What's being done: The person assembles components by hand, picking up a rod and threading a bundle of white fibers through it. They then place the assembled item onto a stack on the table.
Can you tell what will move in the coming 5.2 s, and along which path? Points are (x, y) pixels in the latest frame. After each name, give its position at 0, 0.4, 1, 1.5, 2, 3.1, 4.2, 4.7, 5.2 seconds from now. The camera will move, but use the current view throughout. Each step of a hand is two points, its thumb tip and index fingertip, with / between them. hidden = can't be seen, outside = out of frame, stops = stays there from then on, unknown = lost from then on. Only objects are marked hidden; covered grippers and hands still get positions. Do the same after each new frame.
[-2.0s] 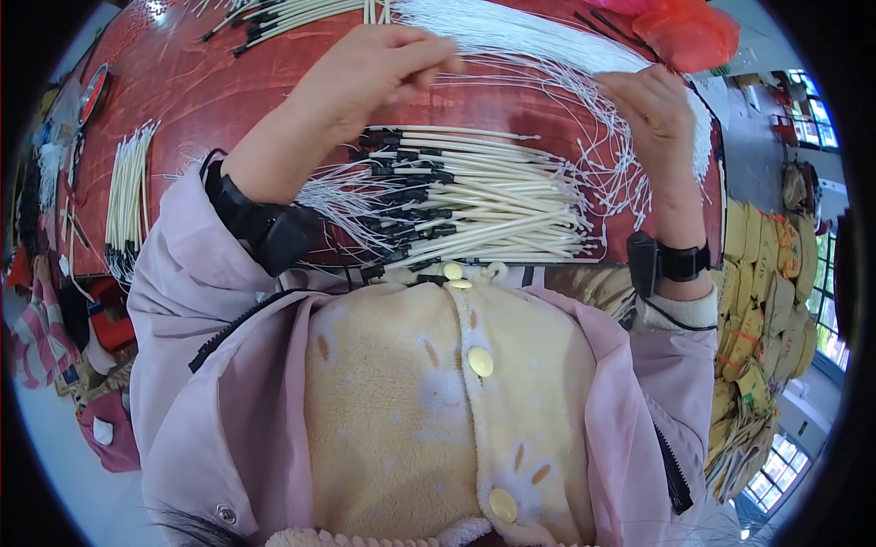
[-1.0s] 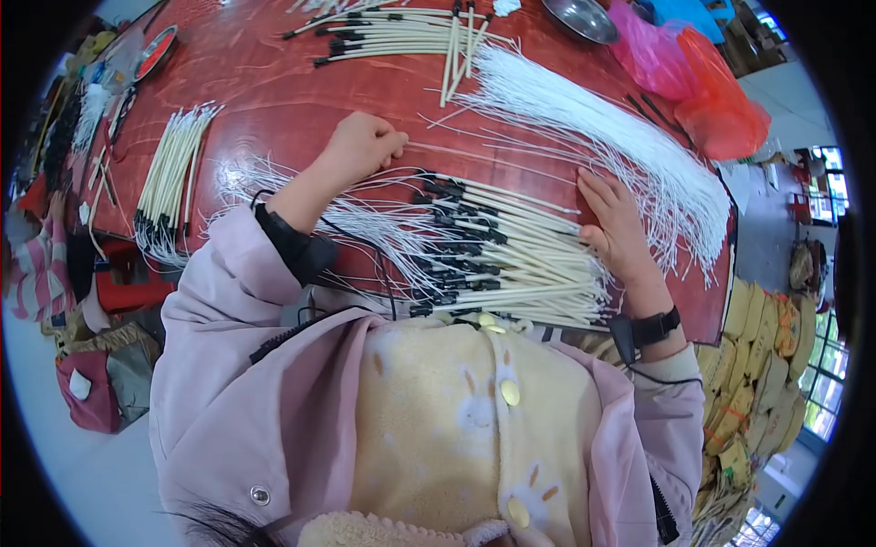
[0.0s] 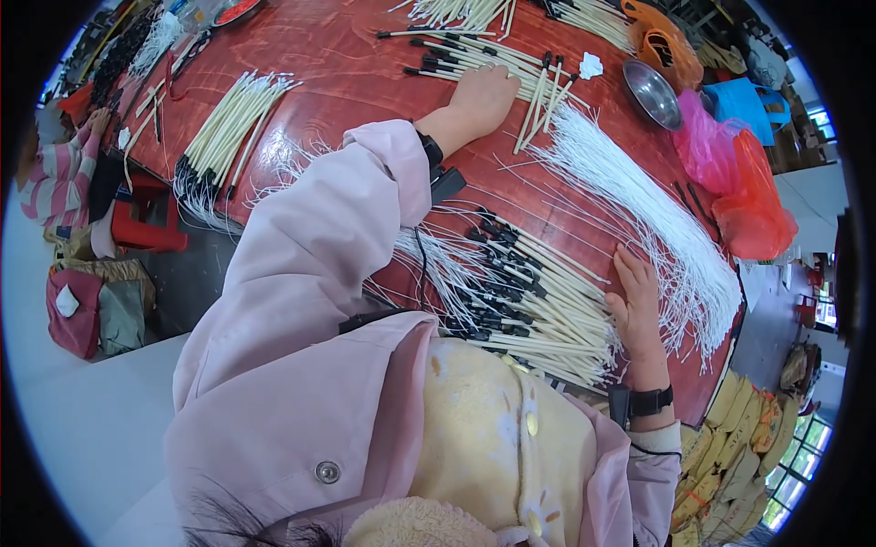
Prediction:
cream rod with black tip: (463, 79) (427, 84) (366, 169) (375, 165) (416, 170) (514, 211) (527, 202) (529, 205) (536, 198)
thin white fiber string: (545, 219) (538, 210) (534, 208) (538, 204) (552, 215) (589, 252) (585, 245) (589, 244) (598, 240)
left hand: (511, 99)/(505, 89) (491, 89)/(489, 81) (415, 170)/(416, 164) (427, 170)/(430, 162) (462, 180)/(467, 171) (467, 190)/(472, 177) (482, 185)/(489, 175) (460, 183)/(474, 164) (472, 181)/(472, 169)
right hand: (604, 294)/(619, 255) (604, 292)/(619, 255) (600, 289)/(619, 254) (598, 287)/(620, 253) (604, 286)/(621, 253) (594, 284)/(605, 244) (588, 280)/(602, 236) (597, 265)/(609, 238) (588, 261)/(611, 241)

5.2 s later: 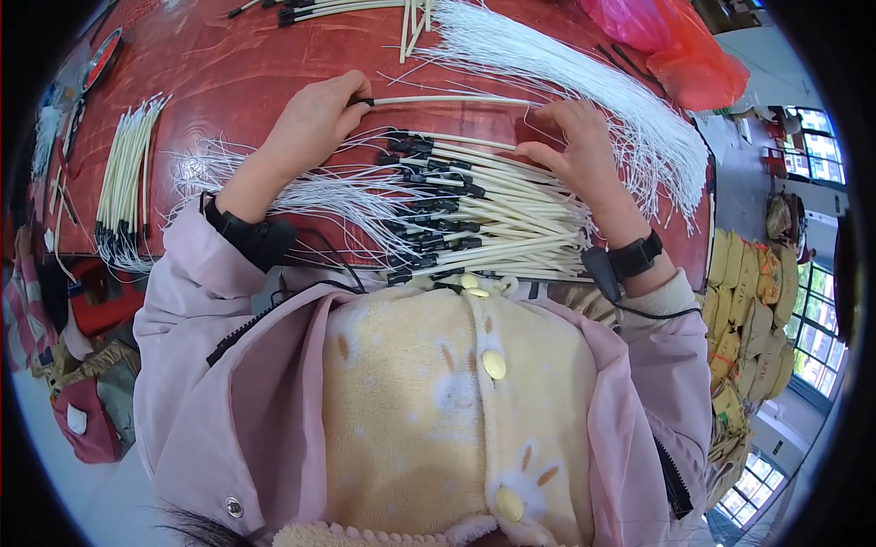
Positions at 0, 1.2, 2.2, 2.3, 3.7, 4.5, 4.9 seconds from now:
cream rod with black tip: (441, 98) (451, 115) (452, 114) (452, 114) (465, 107) (461, 108) (457, 108)
thin white fiber string: (528, 120) (541, 136) (544, 142) (544, 142) (561, 123) stops
right hand: (524, 146)/(543, 117) (545, 141)/(540, 129) (544, 146)/(543, 135) (544, 146)/(543, 133) (557, 136)/(555, 129) (551, 142)/(560, 128) (548, 140)/(559, 125)

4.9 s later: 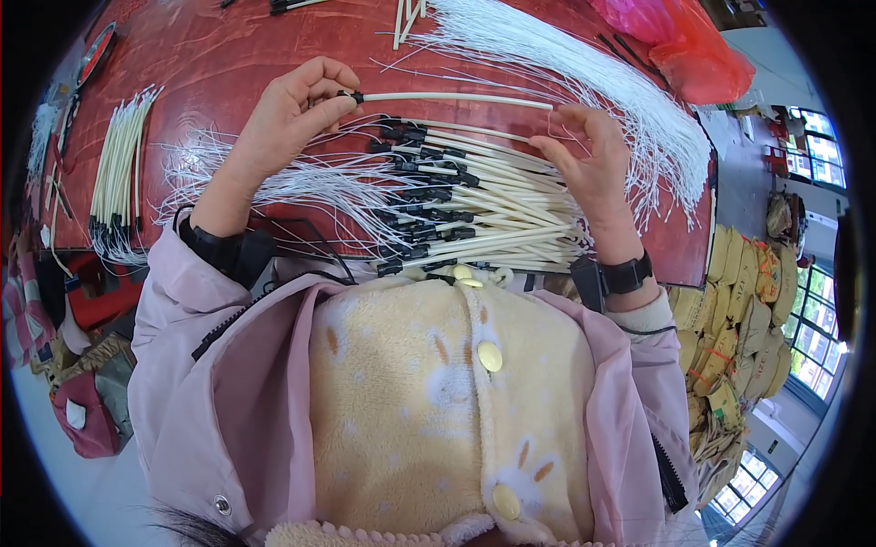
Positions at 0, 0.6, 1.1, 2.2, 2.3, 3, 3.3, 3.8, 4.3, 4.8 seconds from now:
cream rod with black tip: (450, 96) (438, 102) (443, 107) (442, 107) (444, 108) (455, 115) (458, 123) (486, 90) (498, 199) hidden
thin white fiber string: (558, 109) (546, 124) (548, 130) (546, 132) (547, 133) (542, 132) (368, 117) (335, 53) (267, 181) hidden
left hand: (349, 101)/(355, 86) (341, 99)/(349, 80) (341, 103)/(352, 83) (344, 99)/(353, 80) (344, 102)/(355, 80) (370, 107)/(370, 102) (371, 108)/(366, 113) (223, 56)/(230, 56) (144, 173)/(139, 170) (425, 73)/(421, 64)
right hand: (545, 129)/(557, 114) (553, 131)/(548, 115) (549, 135)/(544, 122) (550, 138)/(546, 136) (548, 137)/(544, 136) (540, 138)/(536, 128) (539, 140)/(536, 134) (569, 144)/(571, 136) (581, 235)/(584, 212) (552, 145)/(549, 123)

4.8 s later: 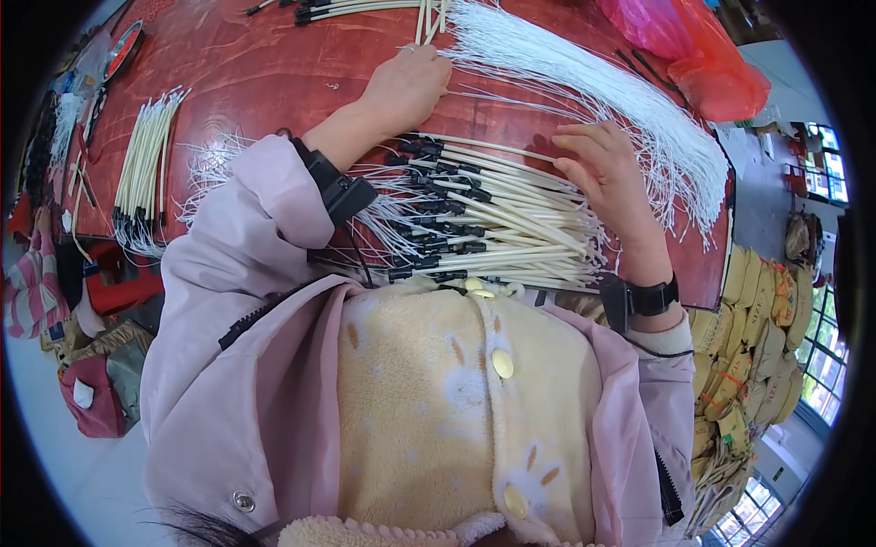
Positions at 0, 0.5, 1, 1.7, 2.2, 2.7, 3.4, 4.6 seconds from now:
cream rod with black tip: (422, 21) (422, 21) (422, 21) (422, 21) (404, 0) outside (268, 118) (301, 99)
thin white fiber string: (504, 100) (527, 107) (521, 102) (480, 112) (476, 115) (480, 110) (475, 105) (475, 99)
left hand: (443, 87)/(439, 78) (479, 112)/(478, 103) (474, 118)/(470, 109) (406, 100)/(391, 101) (417, 38)/(425, 34) (413, 45)/(430, 35) (333, 104)/(336, 95) (355, 91)/(357, 81)
right hand: (566, 161)/(563, 139) (569, 143)/(563, 111) (570, 143)/(569, 109) (554, 154)/(555, 126) (553, 158)/(555, 130) (554, 156)/(552, 130) (559, 147)/(554, 124) (552, 150)/(555, 124)

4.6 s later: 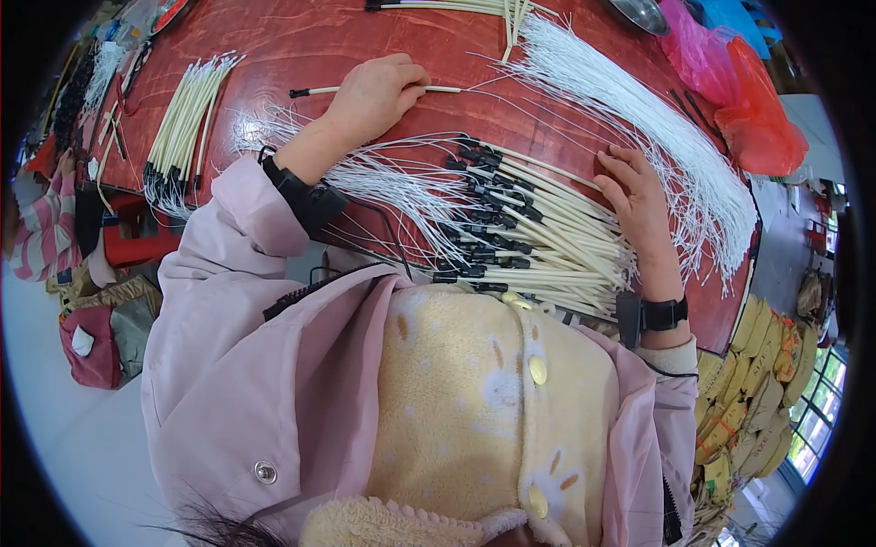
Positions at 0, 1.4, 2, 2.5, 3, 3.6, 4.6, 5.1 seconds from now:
cream rod with black tip: (376, 88) (486, 114) (479, 114) (457, 115) (475, 113) (489, 116) (486, 103) (494, 101)
thin white fiber string: (534, 116) (578, 130) (589, 134) (576, 138) (568, 146) (578, 147) (582, 146) (594, 147)
left hand: (419, 88)/(422, 77) (536, 140)/(541, 134) (559, 141)/(561, 132) (537, 138)/(541, 130) (543, 140)/(543, 128) (550, 144)/(555, 130) (568, 146)/(572, 138) (578, 155)/(583, 142)
right hand: (600, 180)/(605, 155) (598, 186)/(601, 143) (605, 169)/(597, 134) (582, 195)/(585, 151) (579, 202)/(584, 158) (598, 168)/(601, 141) (590, 164)/(591, 155) (586, 165)/(586, 152)

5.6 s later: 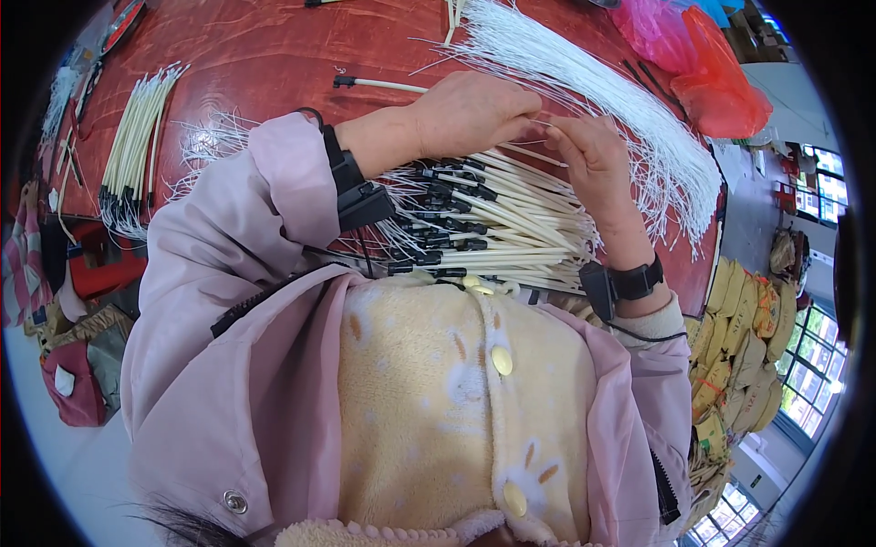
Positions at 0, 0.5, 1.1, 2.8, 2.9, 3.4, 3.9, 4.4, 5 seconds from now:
cream rod with black tip: (433, 92) (440, 99) (440, 96) (525, 172) (525, 184) hidden hidden hidden hidden
thin white fiber string: (542, 122) (541, 126) (545, 125) (299, 138) (298, 150) hidden hidden hidden hidden
thin white fiber string: hidden hidden hidden hidden hidden (592, 169) (572, 161) (575, 148) (568, 140)
left hand: (528, 126)/(523, 115) (534, 134)/(536, 117) (535, 134)/(542, 119) (162, 127)/(162, 132) (153, 138)/(152, 143) (237, 95)/(232, 83) (547, 152)/(540, 143) (551, 143)/(542, 138) (542, 122)/(538, 112)
right hand: (551, 134)/(550, 126) (540, 135)/(534, 125) (547, 134)/(542, 127) (607, 209)/(609, 201) (607, 220)/(609, 212) (610, 206)/(611, 194) (589, 161)/(589, 150) (591, 151)/(597, 149) (591, 150)/(598, 147)

